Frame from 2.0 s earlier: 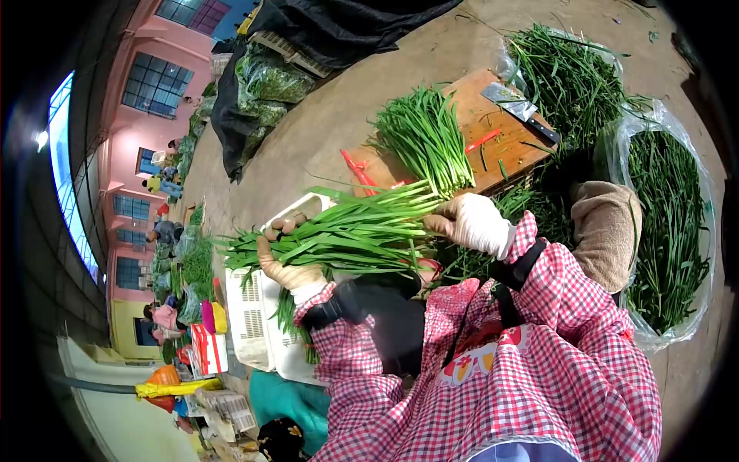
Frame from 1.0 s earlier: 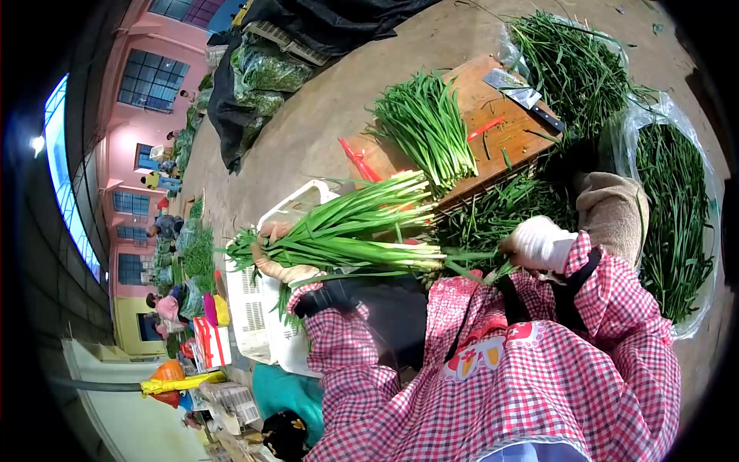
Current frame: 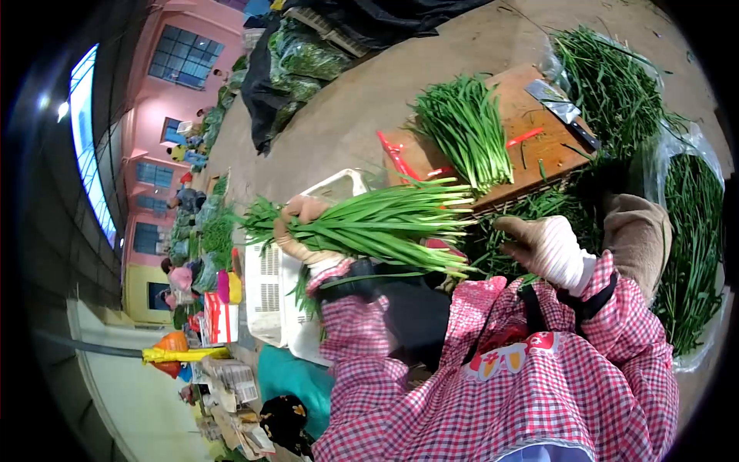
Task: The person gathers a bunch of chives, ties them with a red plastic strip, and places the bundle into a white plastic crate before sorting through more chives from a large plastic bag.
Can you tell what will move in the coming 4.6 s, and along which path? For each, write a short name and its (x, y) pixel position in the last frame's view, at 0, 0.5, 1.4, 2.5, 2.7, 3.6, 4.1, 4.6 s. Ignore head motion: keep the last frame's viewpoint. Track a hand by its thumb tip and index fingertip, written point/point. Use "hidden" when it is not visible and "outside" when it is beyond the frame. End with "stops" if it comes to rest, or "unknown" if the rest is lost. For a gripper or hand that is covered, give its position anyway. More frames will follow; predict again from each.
bunch of green chives: (364, 228) (384, 226) (391, 226) (402, 228) (408, 226) (409, 228) (392, 231) (389, 227)
left hand: (278, 222)/(289, 220) (296, 220)/(304, 216) (289, 209)/(304, 214) (305, 234)/(304, 224) (312, 227)/(327, 219) (312, 214)/(324, 210) (283, 214)/(292, 212) (284, 213)/(292, 208)
right hand: (509, 252)/(504, 226) (478, 260)/(483, 248) (479, 240)/(477, 230) (477, 249)/(473, 234) (485, 234)/(478, 225) (488, 213)/(478, 196) (532, 260)/(526, 257) (514, 235)/(512, 212)

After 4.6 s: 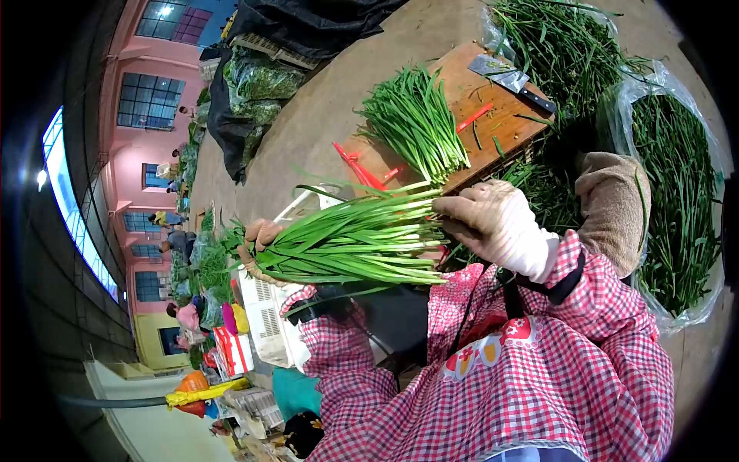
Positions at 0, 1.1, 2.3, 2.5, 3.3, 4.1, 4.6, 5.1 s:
bunch of green chives: (341, 243) (343, 246) (334, 268) (334, 275) (339, 294) (341, 310) (323, 270) (316, 222)
left hand: (242, 250)/(247, 244) (248, 251)/(261, 253) (235, 283)/(253, 282) (234, 297)/(249, 292) (225, 317)/(242, 317) (220, 337)/(241, 336) (225, 256)/(247, 264) (255, 192)/(264, 196)
right hand: (454, 230)/(445, 208) (504, 242)/(502, 236) (434, 254)/(430, 241) (439, 256)/(440, 260) (460, 264)/(454, 260) (449, 208)/(434, 203) (446, 251)/(424, 186) (462, 223)/(451, 161)

